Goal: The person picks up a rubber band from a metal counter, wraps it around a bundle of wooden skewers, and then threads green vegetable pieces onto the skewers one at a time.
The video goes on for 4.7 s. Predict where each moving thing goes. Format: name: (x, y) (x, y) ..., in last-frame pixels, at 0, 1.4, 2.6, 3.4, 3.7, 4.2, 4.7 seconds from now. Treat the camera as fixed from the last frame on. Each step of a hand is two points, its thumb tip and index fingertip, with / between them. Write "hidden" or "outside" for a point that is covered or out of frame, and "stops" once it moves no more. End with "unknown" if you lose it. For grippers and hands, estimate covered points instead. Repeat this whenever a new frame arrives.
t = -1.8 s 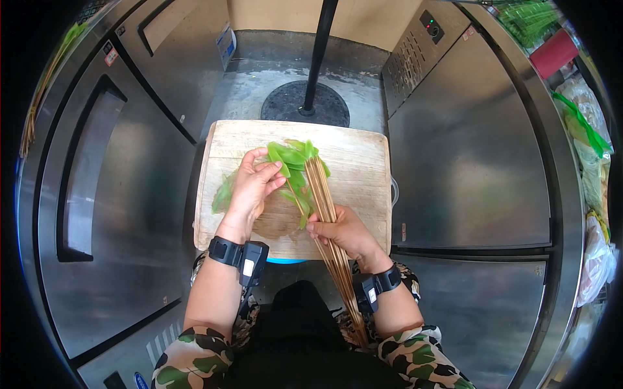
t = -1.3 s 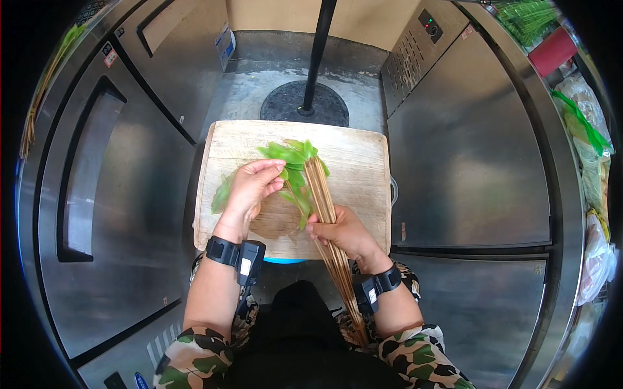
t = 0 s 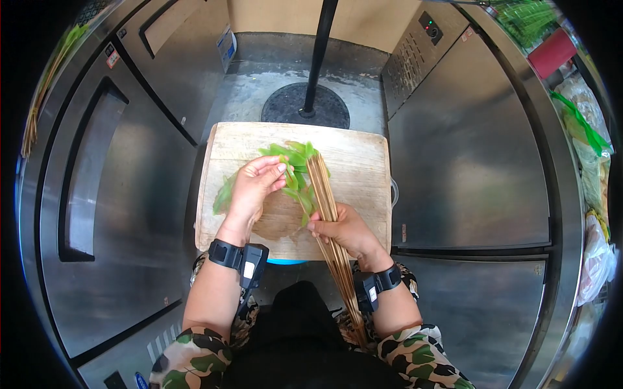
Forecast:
bundle of wooden skewers: (334, 248) (347, 251) (360, 255) (337, 255) (335, 256) (326, 257) (326, 252)
green vegetable slice: (287, 170) (311, 194) (338, 206) hidden hidden hidden hidden
green vegetable slice: hidden hidden (299, 182) (277, 177) (276, 174) (272, 167) (278, 166)
left hand: (282, 165)/(285, 159) (310, 186)/(308, 183) (298, 195)/(292, 183) (279, 188)/(270, 186) (275, 181)/(273, 182) (270, 176)/(272, 174) (278, 175)/(279, 172)
right hand: (310, 224)/(312, 222) (325, 226)/(327, 224) (345, 223)/(341, 221) (320, 233)/(321, 225) (314, 235)/(318, 224) (306, 235)/(308, 226) (303, 232)/(306, 224)

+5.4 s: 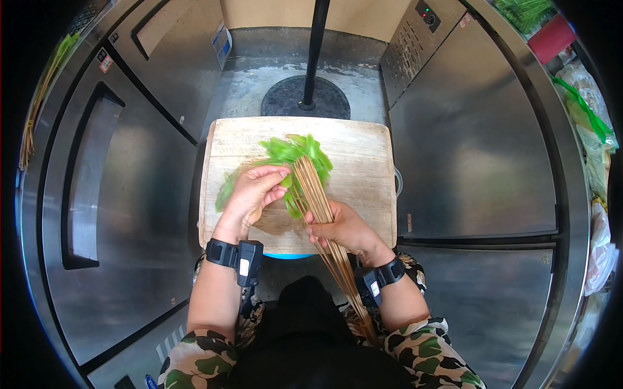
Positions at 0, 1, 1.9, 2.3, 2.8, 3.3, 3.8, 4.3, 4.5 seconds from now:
bundle of wooden skewers: (331, 247) (333, 243) (340, 244) (345, 244) (357, 248) (352, 250) (344, 248) stops
green vegetable slice: (287, 180) (286, 172) (303, 187) (314, 195) (332, 201) hidden hidden hidden hidden
green vegetable slice: hidden hidden hidden hidden (297, 176) (289, 177) (293, 168) (290, 162) (290, 163)
left hand: (283, 172)/(287, 170) (278, 161)/(278, 156) (298, 175)/(299, 168) (310, 188)/(308, 182) (294, 179)/(293, 171) (288, 185)/(278, 174) (290, 166)/(290, 167) stops
right hand: (308, 230)/(310, 221) (310, 223)/(311, 215) (315, 222)/(317, 214) (323, 219)/(327, 209) (342, 219)/(337, 215) (334, 222)/(332, 216) (324, 221)/(324, 215) (319, 222)/(321, 217) (317, 225)/(319, 220)

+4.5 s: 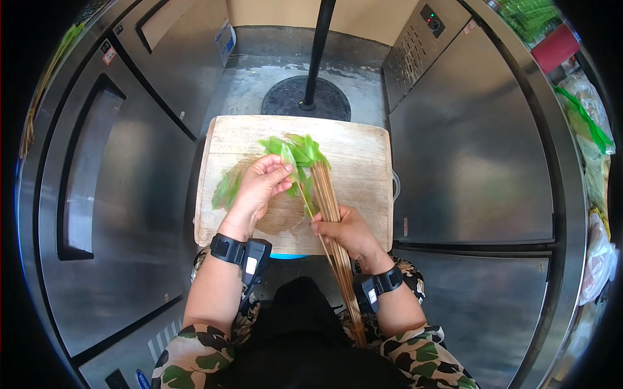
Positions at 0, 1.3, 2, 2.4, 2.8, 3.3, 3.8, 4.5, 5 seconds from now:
bundle of wooden skewers: (337, 250) (336, 250) (341, 250) (342, 250) (343, 253) (340, 255) (351, 253) (337, 253) (336, 252)
green vegetable slice: (289, 162) (295, 172) (311, 194) (318, 203) (321, 208) hidden hidden hidden hidden
green vegetable slice: hidden hidden hidden hidden (277, 165) (274, 167) (274, 169) (295, 168) (298, 171)
left hand: (290, 165)/(290, 164) (287, 166)/(290, 159) (305, 186)/(301, 183) (316, 196)/(310, 193) (280, 173)/(277, 165) (269, 176)/(265, 167) (269, 180)/(267, 175) (288, 165)/(283, 149) (296, 173)/(292, 150)
right hand: (314, 226)/(316, 221) (313, 225)/(315, 221) (319, 224)/(322, 220) (324, 221)/(324, 215) (328, 224)/(324, 227) (324, 230)/(321, 228) (331, 223)/(329, 215) (317, 224)/(319, 220) (315, 225)/(317, 220)

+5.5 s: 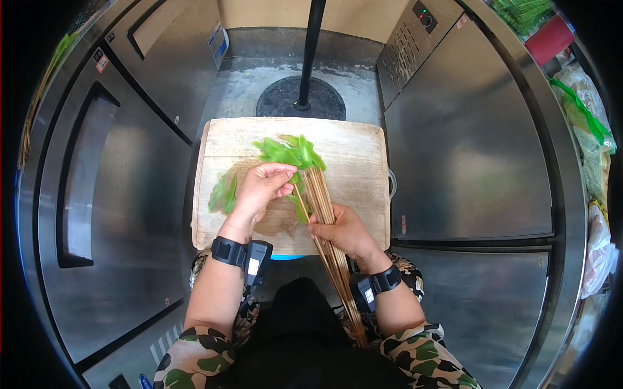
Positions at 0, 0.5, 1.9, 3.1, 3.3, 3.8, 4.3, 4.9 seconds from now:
green vegetable slice: (295, 177) (300, 184) (311, 203) (313, 211) (313, 210) hidden hidden hidden
left hand: (291, 173)/(294, 168) (296, 181)/(300, 180) (309, 193)/(304, 192) (285, 187)/(275, 178) (285, 189)/(277, 184) (287, 173)/(286, 170) (292, 176)/(288, 175) (288, 171)/(287, 167)
right hand: (309, 228)/(313, 222) (310, 225)/(313, 220) (318, 223)/(321, 218) (321, 221)/(319, 220) (320, 223)/(317, 219) (311, 225)/(313, 217) (307, 224)/(310, 219) (304, 229)/(310, 224)

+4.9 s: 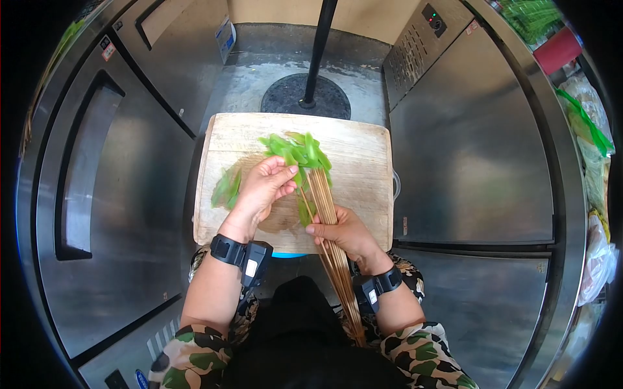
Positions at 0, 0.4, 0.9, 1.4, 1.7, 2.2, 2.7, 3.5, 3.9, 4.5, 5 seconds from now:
bundle of wooden skewers: (333, 253) (332, 253) (332, 254) (331, 252) (330, 252) (334, 252) (334, 254) (339, 254) (348, 253) (350, 255) (344, 258)
green vegetable slice: (294, 170) (298, 177) (301, 187) (299, 182) (299, 184) (306, 188) (307, 194) (319, 209) (325, 213) stops
left hand: (295, 168)/(294, 164) (297, 172)/(298, 161) (299, 182)/(302, 182) (292, 174)/(297, 169) (294, 173)/(299, 168) (301, 177)/(301, 174) (302, 183)/(301, 178) (314, 203)/(309, 201) (324, 208)/(320, 207) (299, 186)/(300, 171) (299, 185)/(296, 170)
right hand: (309, 228)/(315, 223) (309, 227)/(315, 222) (308, 227)/(313, 223) (308, 226)/(314, 221) (307, 227)/(313, 223) (312, 224)/(318, 220) (313, 228)/(318, 224) (319, 226)/(319, 217) (333, 227)/(330, 224) (335, 227)/(335, 231) (331, 228)/(331, 231)

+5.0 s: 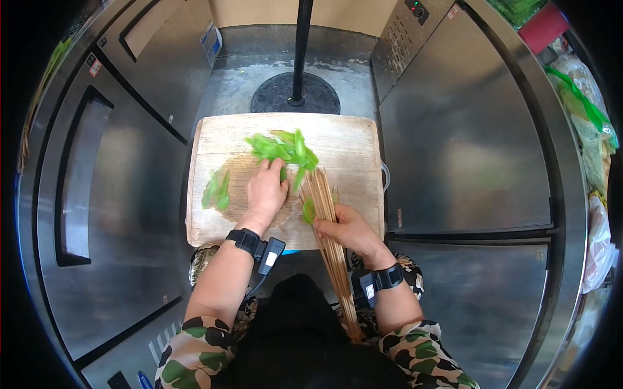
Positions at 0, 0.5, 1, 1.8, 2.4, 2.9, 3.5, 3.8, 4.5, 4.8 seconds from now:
green vegetable slice: (283, 173) (280, 174) (285, 160) (286, 166) (291, 178) (292, 176) (294, 178) (295, 182) (308, 204) (308, 208)
left hand: (285, 182)/(281, 167) (271, 177)/(268, 174) (281, 169)/(282, 163) (284, 168)/(283, 154) (287, 171)/(291, 172) (284, 170)/(288, 164) (286, 170)/(286, 164) (289, 172)/(285, 170) (305, 194)/(299, 190) (305, 197)/(302, 193)
right hand: (317, 223)/(317, 226) (319, 226)/(315, 216) (311, 219)/(312, 215) (303, 224)/(305, 221) (303, 223)/(305, 219) (303, 217)/(307, 215) (303, 218)/(307, 217) (304, 219)/(308, 217) (310, 219)/(312, 215) (314, 215)/(316, 211)

